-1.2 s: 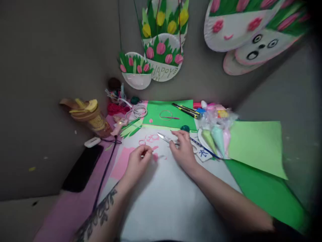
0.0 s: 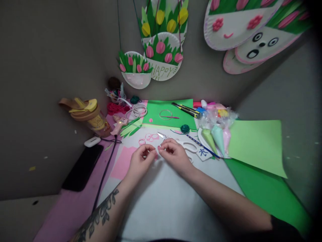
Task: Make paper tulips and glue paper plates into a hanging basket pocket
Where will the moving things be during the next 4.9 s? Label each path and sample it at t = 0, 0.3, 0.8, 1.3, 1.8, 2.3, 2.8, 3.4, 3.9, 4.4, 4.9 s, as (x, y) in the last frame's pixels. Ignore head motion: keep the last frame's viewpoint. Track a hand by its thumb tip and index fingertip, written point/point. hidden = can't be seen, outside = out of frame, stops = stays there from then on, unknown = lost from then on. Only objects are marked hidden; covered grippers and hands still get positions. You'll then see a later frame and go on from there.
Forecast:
pink paper tulip petal: (156, 151) (157, 154) (159, 156) (155, 154) (154, 156) (153, 156) (154, 156) (154, 155) (154, 156) (156, 157) (157, 156)
left hand: (156, 151)/(154, 152) (154, 153)/(155, 157) (156, 157)/(158, 160) (151, 152)/(152, 156) (151, 155)/(151, 158) (151, 154)/(151, 157) (150, 155)/(151, 158) (150, 156)/(151, 158) (150, 156)/(151, 158) (154, 158)/(156, 160) (154, 157)/(156, 160)
right hand: (159, 150)/(160, 153) (157, 153)/(158, 156) (160, 152)/(162, 156) (162, 149)/(160, 149) (163, 156)/(158, 153) (159, 158)/(155, 154) (164, 154)/(163, 147) (162, 157)/(158, 156) (163, 153)/(160, 152) (158, 152)/(161, 150) (159, 153)/(159, 157)

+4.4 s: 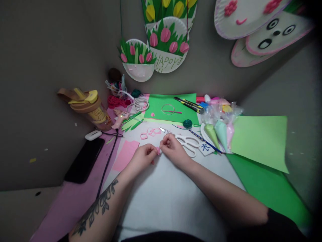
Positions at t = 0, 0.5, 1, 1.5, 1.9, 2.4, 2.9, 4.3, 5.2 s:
left hand: (157, 152)/(158, 154) (157, 151)/(158, 154) (156, 152)/(159, 155) (151, 149)/(153, 152) (151, 150)/(152, 154) (152, 151)/(152, 155) (151, 150)/(151, 153) (152, 151)/(153, 153) (154, 151)/(152, 154)
right hand: (161, 146)/(164, 144) (162, 147)/(161, 151) (162, 149)/(161, 153) (162, 149)/(157, 148) (160, 150)/(156, 148) (159, 150)/(156, 148) (159, 149)/(158, 151) stops

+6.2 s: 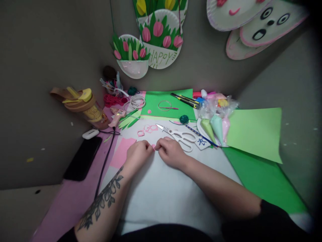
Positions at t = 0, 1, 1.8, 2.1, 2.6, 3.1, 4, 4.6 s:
left hand: (150, 147)/(150, 151) (148, 146)/(148, 149) (128, 136)/(130, 133) (80, 164)/(81, 150) (70, 167)/(73, 156) (67, 185)/(73, 176) (147, 142)/(149, 143) (148, 141)/(146, 142)
right hand: (161, 149)/(157, 150) (160, 151)/(155, 152) (160, 153)/(155, 154) (160, 153)/(155, 154) (160, 153)/(155, 154) (160, 153)/(155, 154) (163, 164)/(158, 165) (155, 165)/(158, 164)

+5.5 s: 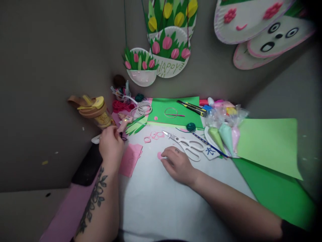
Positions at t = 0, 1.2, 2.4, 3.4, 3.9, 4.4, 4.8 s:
thin white tape roll: (145, 108) (147, 106) (168, 140) (173, 145) (170, 137) (167, 143) (165, 144)
left hand: (117, 133)/(118, 128) (150, 113)/(148, 114) (164, 149)/(164, 150) (161, 148)/(163, 152) (165, 151)/(168, 149) (164, 151)/(167, 156) (167, 154)/(168, 158)
right hand: (164, 159)/(161, 157) (161, 164)/(160, 165) (173, 144)/(173, 136) (181, 137)/(178, 136) (173, 137)/(174, 141) (174, 145)/(172, 139) (175, 145)/(172, 146)

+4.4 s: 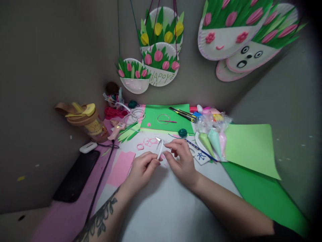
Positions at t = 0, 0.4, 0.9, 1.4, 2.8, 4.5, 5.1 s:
thin white tape roll: (160, 151) (158, 152) (157, 152) (157, 151) (129, 124) hidden (139, 124)
small strip of white tape: hidden hidden hidden hidden (162, 148) (166, 145) (160, 156)
left hand: (157, 159)/(161, 163) (160, 162)/(161, 166) (159, 161)/(160, 166) (157, 160)/(162, 159) (130, 134)/(128, 125) unknown
right hand: (166, 153)/(165, 147) (168, 153)/(164, 153) (167, 152)/(167, 152) (167, 153)/(163, 153) (165, 157)/(162, 151) (167, 147)/(172, 140) (165, 150)/(167, 144)

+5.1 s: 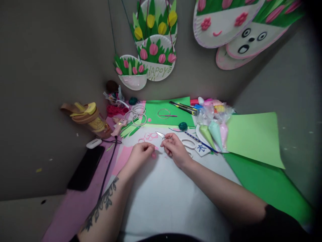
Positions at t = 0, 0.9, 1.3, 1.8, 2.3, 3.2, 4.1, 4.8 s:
right hand: (164, 143)/(166, 138) (162, 151)/(159, 149) (159, 147)/(164, 141) (160, 146)/(163, 144) (159, 147)/(161, 149) (160, 146)/(161, 148) (162, 144)/(163, 147) (160, 147)/(162, 151)

